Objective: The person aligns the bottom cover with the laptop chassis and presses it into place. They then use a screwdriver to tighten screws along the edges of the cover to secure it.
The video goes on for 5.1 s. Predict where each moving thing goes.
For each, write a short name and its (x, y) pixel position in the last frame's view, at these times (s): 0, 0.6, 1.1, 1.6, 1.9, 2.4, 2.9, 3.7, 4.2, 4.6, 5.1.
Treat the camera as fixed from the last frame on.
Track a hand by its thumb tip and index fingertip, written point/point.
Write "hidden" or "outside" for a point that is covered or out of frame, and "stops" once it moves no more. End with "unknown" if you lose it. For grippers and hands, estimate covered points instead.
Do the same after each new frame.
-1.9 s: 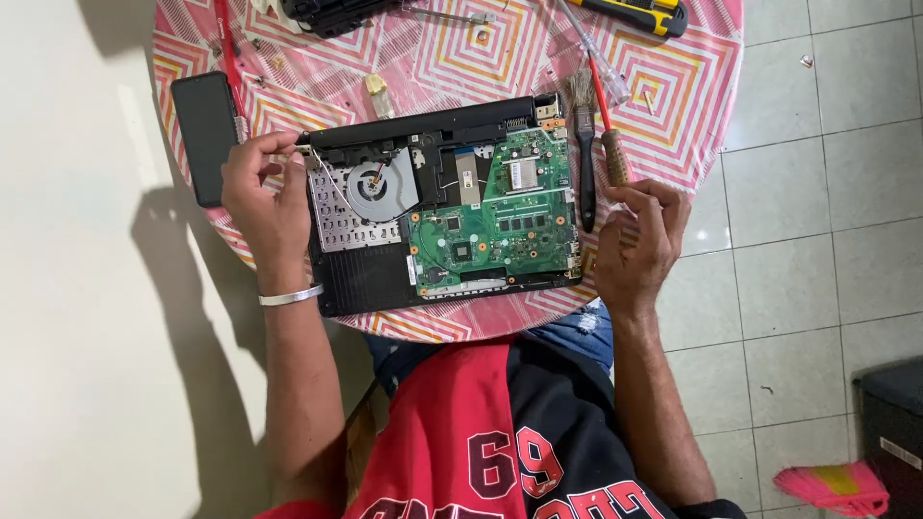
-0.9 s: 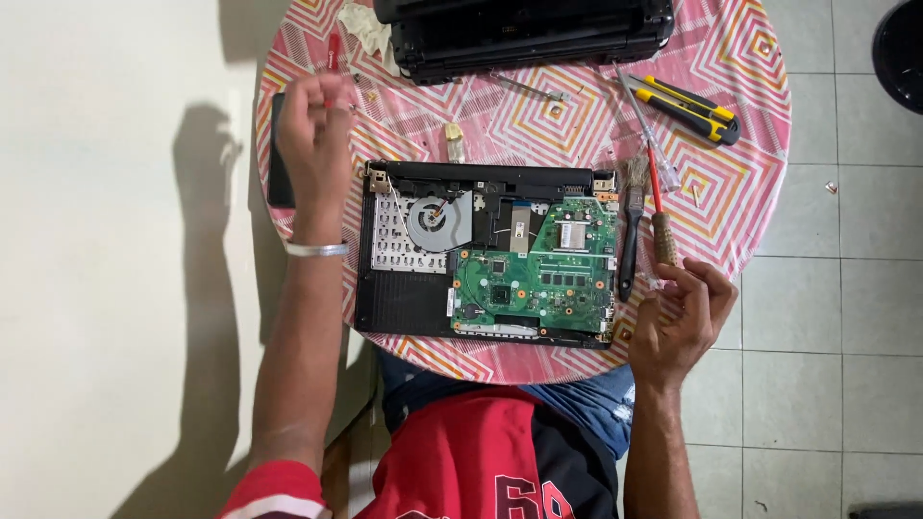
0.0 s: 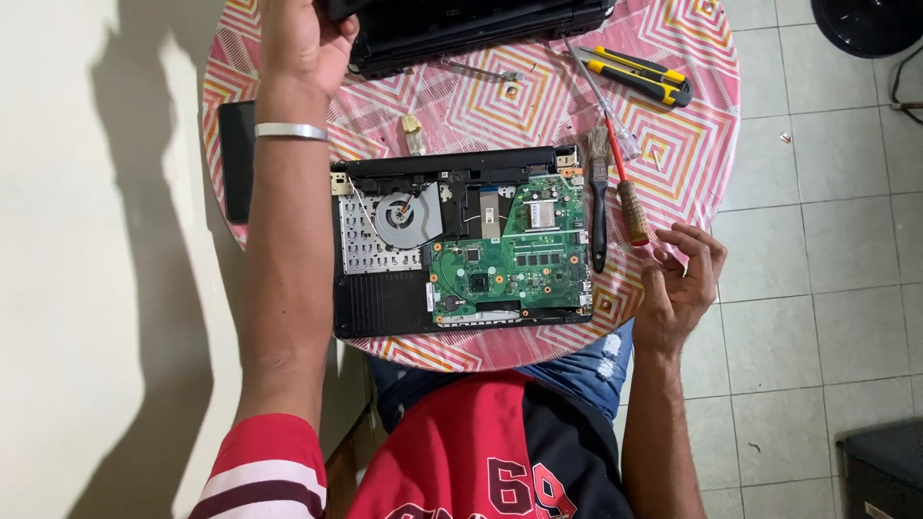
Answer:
black laptop bottom cover: (454, 9) (464, 143) (433, 253) (463, 232) (463, 233) (466, 236) (471, 233) (480, 277) (490, 267) (479, 256) (380, 170)
laptop chassis with green motherboard: (461, 242) (461, 242) (461, 242) hidden hidden hidden (467, 238) (469, 273) (469, 242) (472, 235) (384, 177)
left hand: outside (305, 217)/(314, 195) (321, 314)/(306, 279) (357, 301)/(329, 272) (357, 296)/(328, 267) (363, 295)/(332, 267) (354, 263)/(338, 248) (348, 306)/(337, 267) (327, 293)/(318, 261) (330, 263)/(298, 219) (312, 78)/(290, 72)
right hand: (653, 253)/(661, 235) (720, 273)/(687, 203) (555, 318)/(582, 265) (583, 284)/(607, 239) (586, 280)/(604, 242) (590, 281)/(604, 241) (580, 280)/(591, 242) (590, 270)/(604, 246) (586, 209)/(604, 177) (585, 208)/(595, 188) (516, 296)/(526, 260)

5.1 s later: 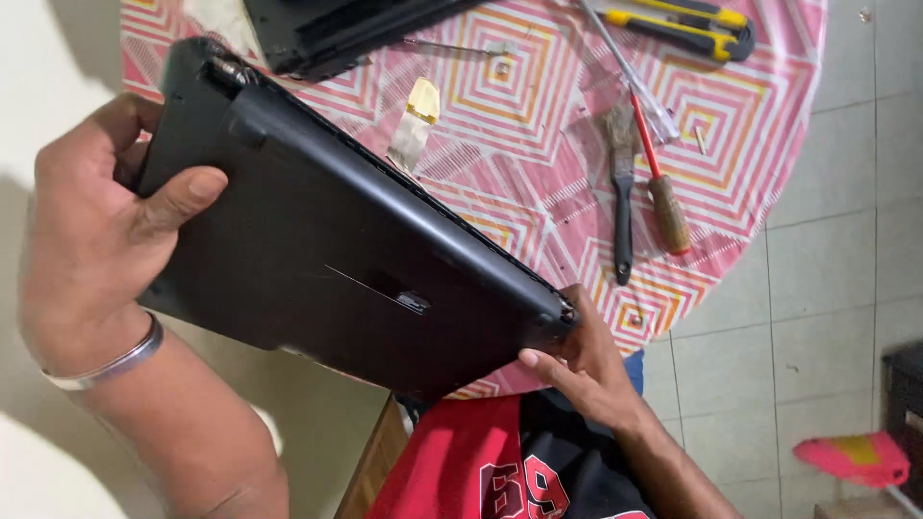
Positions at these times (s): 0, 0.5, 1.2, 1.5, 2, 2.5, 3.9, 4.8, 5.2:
black laptop bottom cover: (339, 245) (431, 260) (475, 274) (500, 272) (490, 261) (483, 271) (488, 274) (524, 268) (518, 279)
laptop chassis with green motherboard: (350, 234) (449, 258) (496, 273) (525, 271) (514, 258) (504, 271) (514, 277) (556, 266) (554, 278)
left hand: (215, 177)/(196, 142) (404, 141)/(363, 127) (449, 151)/(430, 109) (500, 137)/(486, 99) (479, 128)/(474, 68) (480, 128)/(477, 82) (567, 276)/(560, 277) (585, 310)/(563, 308) (581, 316)/(569, 319)
right hand: (523, 350)/(533, 294) (543, 379)/(553, 376) (546, 384)/(580, 354) (575, 370)/(588, 354) (570, 360)/(586, 355) (567, 373)/(586, 345) (574, 377)/(588, 370) (566, 427)/(576, 376) (569, 453)/(566, 382)

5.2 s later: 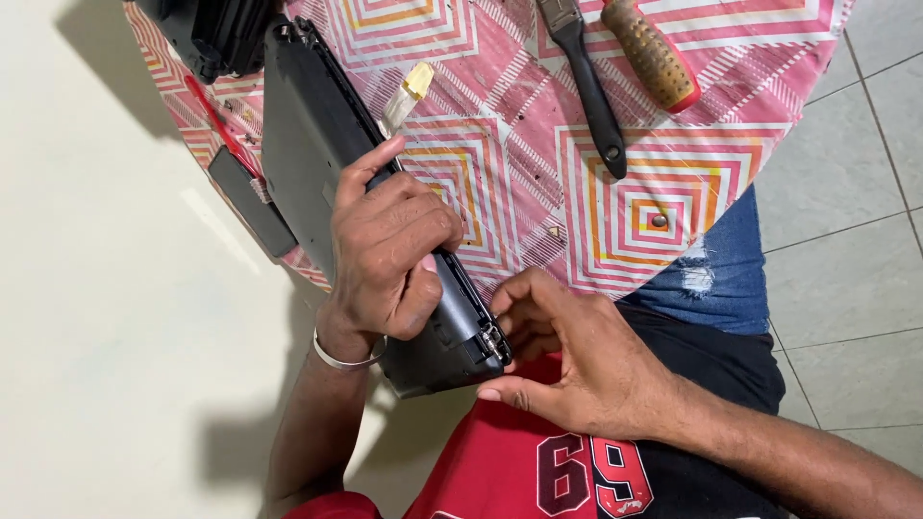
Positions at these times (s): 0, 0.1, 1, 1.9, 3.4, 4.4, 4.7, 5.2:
black laptop bottom cover: (361, 223) (365, 222) (366, 207) (398, 213) (409, 246) (376, 257) stops
laptop chassis with green motherboard: (378, 215) (382, 214) (378, 203) (410, 210) (434, 224) hidden hidden hidden
left hand: (429, 250)/(451, 252) (434, 253)/(451, 255) (444, 235)/(467, 229) outside/(332, 42) (273, 80)/(280, 91) (233, 174)/(230, 160) (270, 309)/(251, 300) (437, 357)/(432, 340)
right hand: (479, 400)/(499, 319) (472, 409)/(476, 269) (479, 349)/(484, 284) (506, 320)/(512, 261) (537, 252)/(584, 213) (467, 214)/(487, 199) (483, 381)/(469, 324) (506, 347)/(449, 338)

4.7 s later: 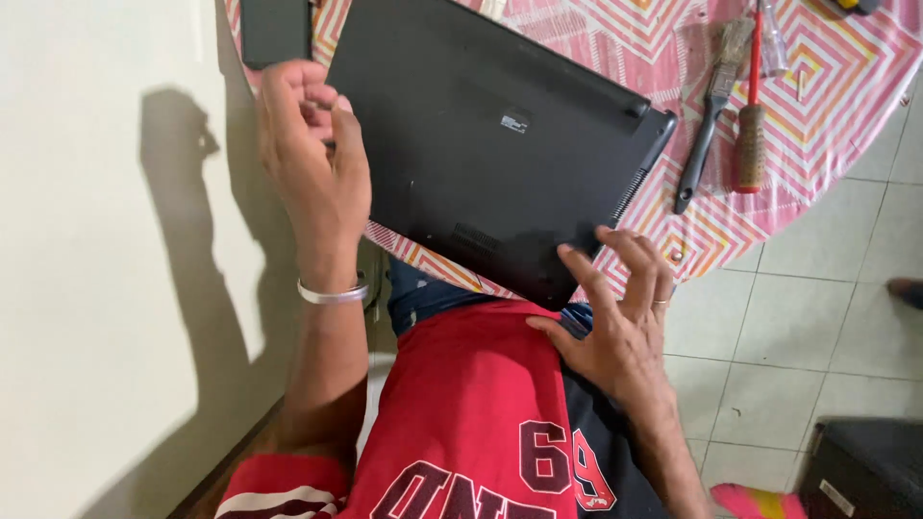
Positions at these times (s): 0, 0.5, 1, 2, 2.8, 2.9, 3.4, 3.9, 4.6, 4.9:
black laptop bottom cover: (490, 144) (462, 153) (447, 159) (436, 172) (435, 174) (436, 175) (447, 164) (462, 159) (500, 154) (512, 182)
laptop chassis with green motherboard: hidden hidden hidden (466, 170) (466, 170) (466, 170) (466, 170) (477, 153) (494, 160) (515, 190)
left hand: (333, 109)/(328, 80) (439, 282)/(439, 264) (422, 285)/(402, 246) (442, 270)/(436, 251) (447, 254)/(443, 253) (449, 258)/(441, 254) (379, 258)/(374, 256) (372, 94)/(330, 55) (366, 122)/(338, 78) (361, 150)/(353, 155)
right hand: (526, 314)/(565, 253) (536, 297)/(511, 261) (530, 314)/(475, 265) (523, 296)/(502, 261) (510, 293)/(505, 263) (506, 291)/(506, 261) (486, 294)/(513, 262) (589, 237)/(619, 178) (625, 198)/(667, 138) (644, 185)/(673, 116)

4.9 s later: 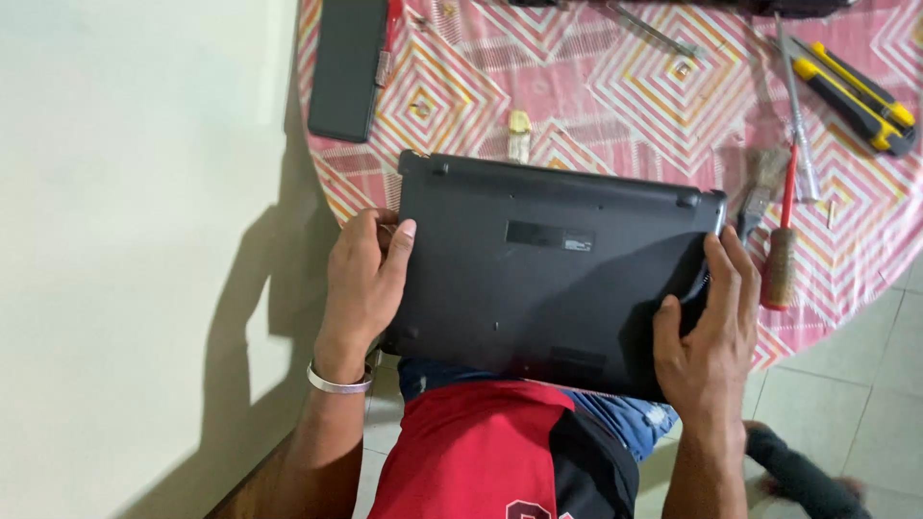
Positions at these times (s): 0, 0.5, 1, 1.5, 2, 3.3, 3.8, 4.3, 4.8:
black laptop bottom cover: (548, 274) (532, 299) (520, 305) (431, 261) (455, 262) (505, 277) (520, 248) (485, 262) (477, 272)
laptop chassis with green motherboard: (545, 274) (549, 302) (548, 308) (498, 267) (517, 277) (517, 287) (536, 251) (505, 257) (487, 267)
left hand: (407, 225)/(396, 224) (396, 262)/(386, 275) (349, 297)/(360, 251) (344, 301)/(348, 258) (354, 315)/(348, 284) (401, 222)/(382, 216) (384, 186)/(388, 174) (403, 199)/(401, 177) (401, 234)/(374, 196)
right hand: (678, 296)/(712, 237) (674, 289)/(708, 228) (710, 248)/(724, 212) unknown

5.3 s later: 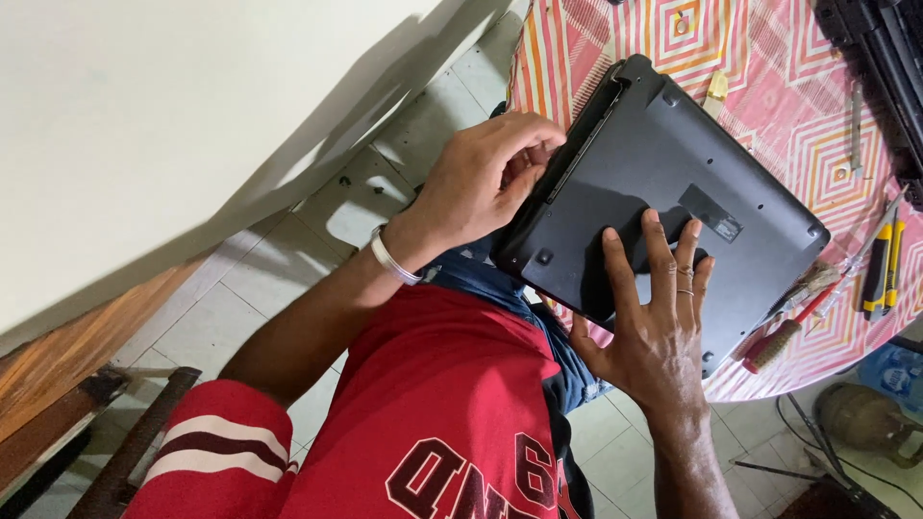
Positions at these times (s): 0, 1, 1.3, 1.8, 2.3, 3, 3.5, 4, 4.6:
black laptop bottom cover: (666, 223) (659, 221) (679, 215) (653, 228) (678, 221) (648, 217) (654, 227) (652, 219) (668, 214)
laptop chassis with green motherboard: (655, 223) (636, 222) (631, 225) (608, 244) (608, 244) (633, 219) (647, 221) (647, 215) (661, 215)
left hand: (537, 166)/(559, 146) (502, 263)/(502, 222) (503, 260)/(507, 217) (531, 267)/(548, 210) (584, 255)/(595, 215) (491, 237)/(499, 231) (523, 242)/(502, 212) (518, 237)/(504, 212) (535, 238)/(503, 209)
right hand: (574, 308)/(609, 236) (620, 330)/(646, 248) (659, 332)/(678, 238) (628, 336)/(660, 251) (718, 346)/(696, 226) (610, 325)/(628, 248) (561, 311)/(595, 247) (604, 303)/(638, 237) (695, 214)/(764, 156)

